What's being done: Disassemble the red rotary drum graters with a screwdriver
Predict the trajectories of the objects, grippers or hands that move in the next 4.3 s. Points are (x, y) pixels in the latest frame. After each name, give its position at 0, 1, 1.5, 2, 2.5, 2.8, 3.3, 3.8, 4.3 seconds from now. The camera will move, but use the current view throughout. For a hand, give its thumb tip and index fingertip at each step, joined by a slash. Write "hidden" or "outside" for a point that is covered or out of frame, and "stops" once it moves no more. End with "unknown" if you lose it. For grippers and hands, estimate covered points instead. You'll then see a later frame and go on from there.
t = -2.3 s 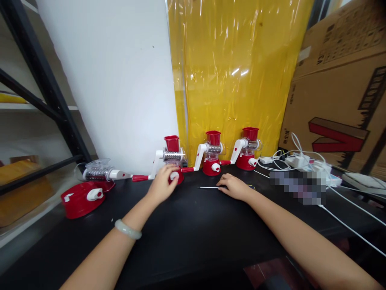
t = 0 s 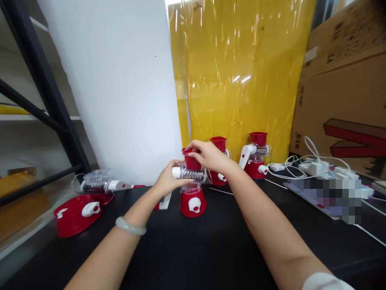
clear plastic grater housing: (193, 176) (188, 167) (194, 169) stops
red food pusher: (192, 159) (241, 174) (243, 181) (239, 180) stops
perforated metal grater drum: (193, 175) (187, 169) (194, 171) stops
left hand: (192, 180)/(184, 164) (185, 174)/(177, 162) (191, 178)/(183, 163) (192, 178)/(183, 163) (181, 168)/(179, 170) (180, 166)/(178, 174) (178, 166)/(177, 174) stops
right hand: (191, 153)/(186, 153) (230, 164)/(232, 162) (234, 174)/(236, 171) (217, 154)/(221, 159) (205, 169)/(203, 176) (198, 185)/(196, 178) (199, 181)/(199, 179) stops

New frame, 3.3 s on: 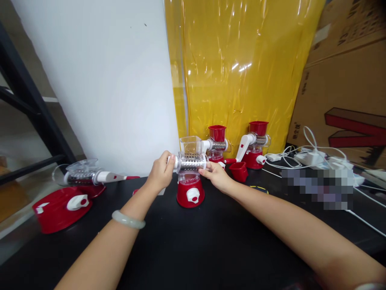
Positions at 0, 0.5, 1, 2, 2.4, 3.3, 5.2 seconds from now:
white crank handle with red grip: (162, 189) (165, 189) (166, 189) (152, 204) (150, 210) (150, 205) (150, 205)
perforated metal grater drum: (192, 163) (193, 162) (194, 163) (211, 164) (226, 158) (256, 152) hidden
left hand: (174, 156)/(172, 164) (172, 156)/(173, 164) (172, 156)/(175, 163) (170, 171)/(165, 181) (170, 181)/(163, 189) (176, 180)/(174, 172) (188, 190)/(182, 179)
right hand: (197, 171)/(196, 170) (196, 171)/(197, 171) (196, 171)/(198, 172) (217, 154)/(214, 166) (231, 144)/(234, 157) (264, 142)/(265, 142) unknown

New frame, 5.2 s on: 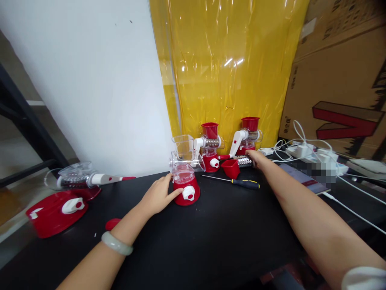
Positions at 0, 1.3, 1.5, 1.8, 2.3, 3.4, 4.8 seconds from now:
red grater base with white knob: (187, 192) (187, 192) (187, 192) (187, 192) (189, 192) (189, 190) (165, 172)
clear plastic grater housing: (185, 159) (185, 159) (182, 165) (182, 165) (184, 165) (190, 157) (207, 157)
left hand: (182, 188)/(177, 177) (187, 182)/(178, 168) (189, 184)/(182, 174) (189, 184)/(183, 174) (189, 185)/(171, 175) (190, 185)/(177, 176) (166, 172)/(164, 161)

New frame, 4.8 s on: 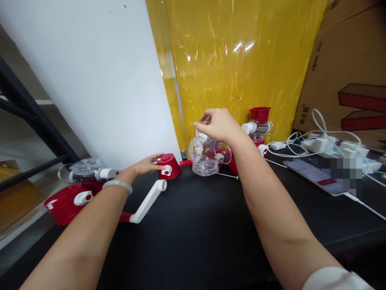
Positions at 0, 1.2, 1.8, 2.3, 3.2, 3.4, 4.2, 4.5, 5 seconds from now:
clear plastic grater housing: (207, 153) (188, 185) (188, 201) (183, 189) (177, 196) stops
black and yellow screwdriver: (235, 177) (235, 177) (235, 179) (220, 147) (215, 166) (211, 165) (212, 164) (211, 162) (213, 166)
left hand: (168, 167)/(167, 155) (188, 200)/(175, 164) (184, 221)/(167, 184) (177, 213)/(167, 176) (172, 207)/(171, 171) (172, 203)/(171, 169) (171, 203)/(172, 174) (172, 205)/(174, 178) (173, 205)/(173, 178)
right hand: (197, 125)/(201, 126) (174, 156)/(181, 158) (246, 184)/(247, 182) (237, 156)/(234, 148) (234, 167)/(227, 161) (225, 164)/(226, 157) (231, 146)/(229, 153) (231, 152)/(234, 145) (231, 159)/(232, 155)

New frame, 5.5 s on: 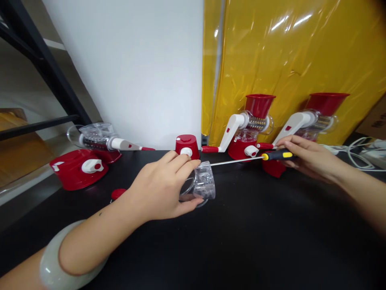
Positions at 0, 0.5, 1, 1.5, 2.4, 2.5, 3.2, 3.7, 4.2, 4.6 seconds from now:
black and yellow screwdriver: (264, 157) (267, 158) (267, 159) (268, 153) (265, 157) (265, 155) (269, 150) stops
right hand: (282, 143)/(279, 148) (284, 139)/(278, 152) (283, 143)/(278, 149) (287, 144)/(289, 146) (288, 134)/(279, 151) (287, 140)/(284, 144) (315, 136)/(313, 131) (312, 136)/(308, 129) (288, 141)/(292, 137) (307, 124)/(289, 138)

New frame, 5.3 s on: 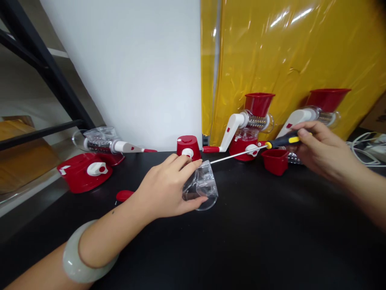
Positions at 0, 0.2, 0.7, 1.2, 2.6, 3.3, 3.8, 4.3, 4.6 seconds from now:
clear plastic grater housing: (202, 185) (202, 185) (202, 185) (201, 185) (200, 174) (200, 174) (188, 180) (189, 178) (191, 178)
black and yellow screwdriver: (268, 145) (268, 146) (267, 147) (266, 148) (284, 152) (285, 149) (262, 131) (267, 138) (266, 143)
left hand: (202, 194)/(200, 164) (202, 194)/(199, 164) (202, 194)/(199, 164) (201, 193)/(199, 164) (234, 201)/(223, 199) (236, 195)/(228, 191) (182, 183)/(187, 154) (185, 190)/(190, 156) (185, 190)/(191, 156)
right hand: (295, 134)/(296, 131) (309, 134)/(295, 125) (306, 139)/(300, 125) (290, 137)/(291, 134) (299, 130)/(306, 129) (302, 130)/(308, 128) (281, 110)/(289, 108) (283, 124)/(289, 120) (281, 129)/(289, 123)

